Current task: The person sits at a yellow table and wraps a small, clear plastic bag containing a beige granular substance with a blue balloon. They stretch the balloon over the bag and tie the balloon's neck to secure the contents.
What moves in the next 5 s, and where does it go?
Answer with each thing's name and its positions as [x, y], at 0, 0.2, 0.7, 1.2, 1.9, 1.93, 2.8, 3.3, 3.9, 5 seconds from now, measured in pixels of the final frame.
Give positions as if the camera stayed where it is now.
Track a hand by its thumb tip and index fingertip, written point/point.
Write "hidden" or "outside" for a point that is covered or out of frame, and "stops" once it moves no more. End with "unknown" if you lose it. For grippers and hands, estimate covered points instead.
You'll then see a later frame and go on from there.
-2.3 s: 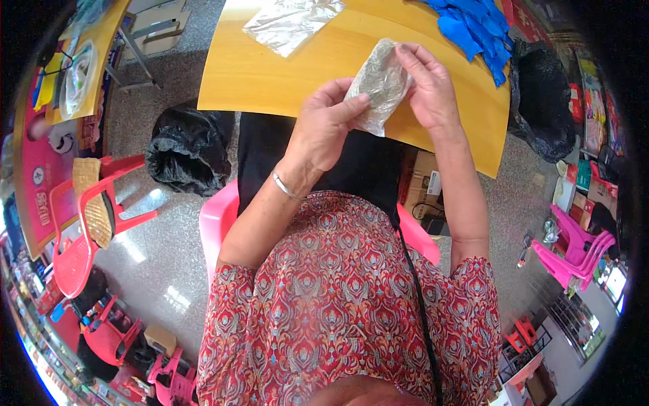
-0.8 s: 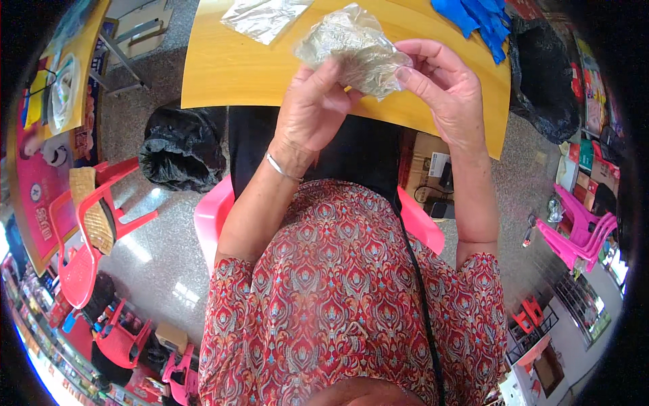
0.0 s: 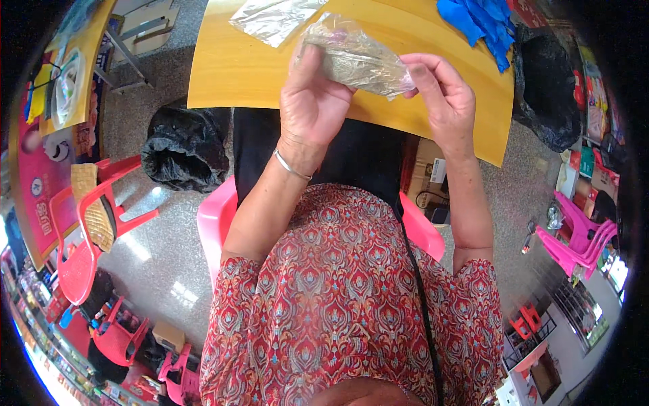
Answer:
clear plastic bag of beige granules: [352, 61] [354, 60] [371, 61] [363, 65] [425, 43] [446, 36] [360, 68] [355, 50] [358, 46] [345, 64]
left hand: [313, 52]/[318, 26] [310, 52]/[317, 27] [329, 56]/[331, 41] [317, 52]/[324, 42] [322, 57]/[330, 45] [318, 55]/[324, 42] [361, 33]/[375, 33] [359, 37]/[357, 32] [334, 30]/[330, 28] [323, 36]/[325, 25]
right hand: [411, 69]/[402, 59] [398, 79]/[398, 58] [422, 74]/[421, 52] [426, 70]/[423, 61] [442, 46]/[431, 39] [461, 41]/[451, 33] [391, 30]/[387, 29] [386, 43]/[385, 27] [391, 47]/[396, 46] [380, 26]/[376, 16]

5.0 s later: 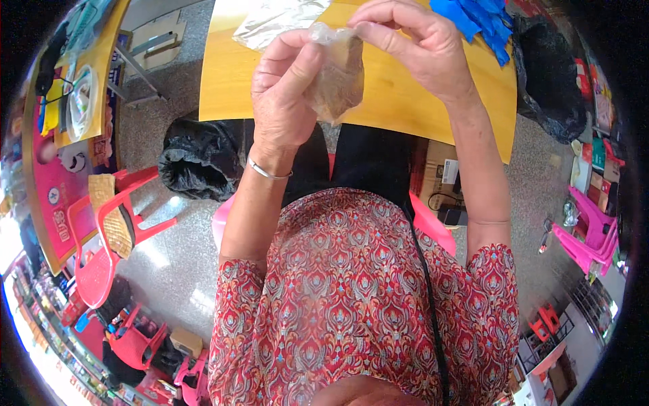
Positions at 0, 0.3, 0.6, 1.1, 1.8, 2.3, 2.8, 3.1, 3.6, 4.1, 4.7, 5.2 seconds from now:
clear plastic bag of beige granules: [337, 73] [334, 59] [332, 68] [350, 92] [397, 62] [378, 69] [359, 66] [364, 56] [363, 60] [353, 56] [365, 62] [355, 60]
left hand: [313, 49]/[313, 38] [314, 47]/[316, 41] [304, 48]/[307, 39] [279, 45]/[280, 30] [390, 124]/[352, 35] [329, 73]/[332, 59] [316, 67]/[319, 54] [320, 63]/[325, 47] [338, 68]/[349, 47] [350, 78]/[351, 68] [338, 69]/[343, 60] [331, 65]/[337, 59]
right hand: [364, 33]/[361, 24] [358, 40]/[372, 23] [352, 39]/[356, 18] [385, 22]/[384, 25] [421, 12]/[412, 8] [404, 60]/[390, 56] [406, 26]/[384, 19] [386, 48]/[383, 32] [376, 45]/[368, 31] [365, 51]/[359, 30] [400, 31]/[391, 26] [371, 61]/[369, 54]

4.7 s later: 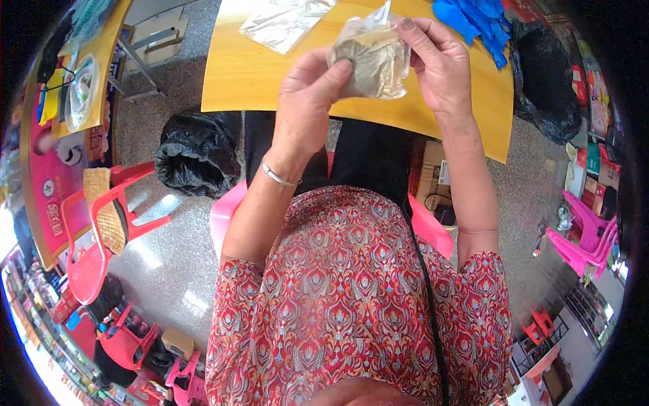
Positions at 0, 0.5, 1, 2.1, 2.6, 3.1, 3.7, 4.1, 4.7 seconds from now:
clear plastic bag of beige granules: [371, 58] [362, 56] [359, 60] [388, 75] [381, 81] [382, 82] [383, 76] [384, 81] [384, 73]
left hand: [346, 63]/[351, 55] [339, 58]/[345, 54] [349, 58]/[352, 58] [355, 70]/[356, 64] [370, 83]/[356, 65] [373, 89]/[358, 62] [361, 82]/[360, 72] [341, 64]/[352, 64] [346, 66]/[360, 62]
right hand: [406, 31]/[398, 26] [378, 57]/[375, 51] [368, 80]/[359, 61] [396, 67]/[396, 56] [395, 68]/[394, 53] [400, 57]/[398, 42] [395, 53]/[391, 50] [393, 53]/[388, 51] [388, 49]/[382, 47]

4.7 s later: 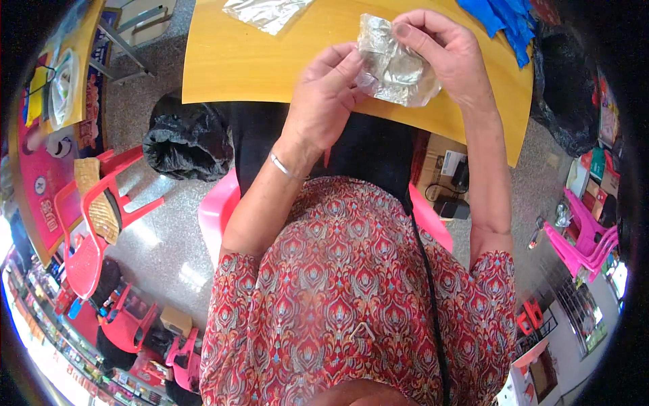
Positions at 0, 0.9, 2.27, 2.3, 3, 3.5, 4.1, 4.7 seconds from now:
clear plastic bag of beige granules: [396, 64] [382, 65] [432, 54] stops
blue balloon: hidden hidden hidden hidden [393, 40] [361, 83] [397, 93] [436, 93]
left hand: [350, 51]/[366, 46] [352, 48]/[357, 36] [374, 75]/[375, 55] [374, 75]/[375, 56] [363, 40]/[372, 34] [336, 71]/[336, 72] [371, 95]/[379, 72] [409, 74]/[420, 68]
right hand: [401, 34]/[393, 31] [421, 54]/[414, 39] unknown

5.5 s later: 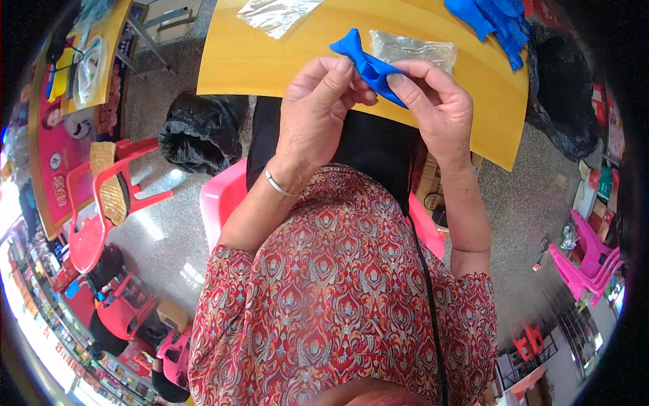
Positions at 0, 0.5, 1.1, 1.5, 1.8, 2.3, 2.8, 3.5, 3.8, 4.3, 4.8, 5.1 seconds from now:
clear plastic bag of beige granules: [412, 53] [412, 53] [412, 53] [412, 53] [412, 53] [412, 53] [412, 53] [412, 53] [412, 53] [412, 53] [389, 59] [394, 69]
blue balloon: [370, 69] [350, 59] [375, 67] [376, 61] [373, 71] [354, 76] [353, 86] [352, 73] [351, 72] [354, 81] [336, 65] [334, 58]
left hand: [338, 62]/[356, 70] [341, 69]/[339, 65] [374, 95]/[365, 88] [366, 85]/[361, 83] [360, 74]/[356, 63] [333, 53]/[351, 52] [339, 63]/[342, 63] [327, 54]/[334, 56] [327, 59]/[331, 58] [333, 59]/[344, 59] [311, 48]/[331, 41] [309, 41]/[328, 33]
right hand: [391, 81]/[391, 69] [367, 81]/[371, 65] [382, 73]/[386, 64] [379, 73]/[382, 62] [391, 66]/[392, 54] [383, 76]/[379, 58] [368, 79]/[378, 58] [375, 81]/[385, 68] [361, 87]/[373, 67] [365, 91]/[375, 85] [381, 58]/[395, 41] [381, 69]/[393, 57]

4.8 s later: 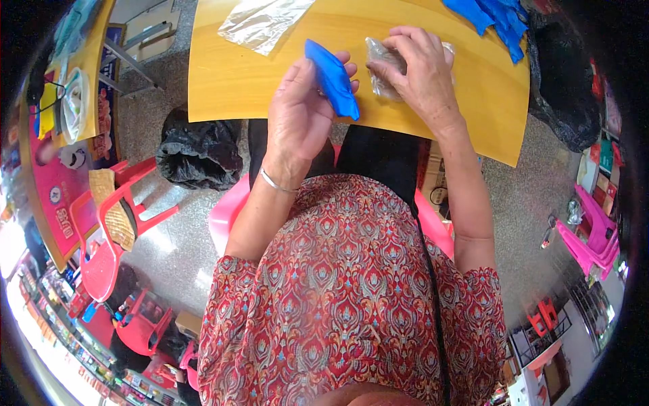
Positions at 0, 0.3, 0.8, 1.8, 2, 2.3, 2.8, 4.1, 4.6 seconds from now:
clear plastic bag of beige granules: [387, 65] [394, 78] [389, 110] [387, 104] [386, 104] [393, 100] [402, 96] [406, 132] [407, 135]
blue balloon: [333, 79] [330, 71] [350, 77] [361, 61] [364, 60] [370, 66] [377, 65] [374, 86] [382, 87]
left hand: [304, 63]/[324, 52] [301, 56]/[320, 43] [325, 52]/[346, 48] [358, 78]/[355, 75] [363, 78]/[359, 75] [363, 76]/[357, 73] [371, 82]/[367, 78] [374, 110]/[375, 104] [376, 123]/[381, 115]
right hand: [378, 64]/[392, 44] [380, 78]/[392, 64] [370, 103]/[368, 65] [374, 85]/[379, 67] [373, 87]/[379, 70] [382, 81]/[385, 57] [394, 75]/[401, 59] [397, 112]/[384, 94] [392, 105]/[391, 82]

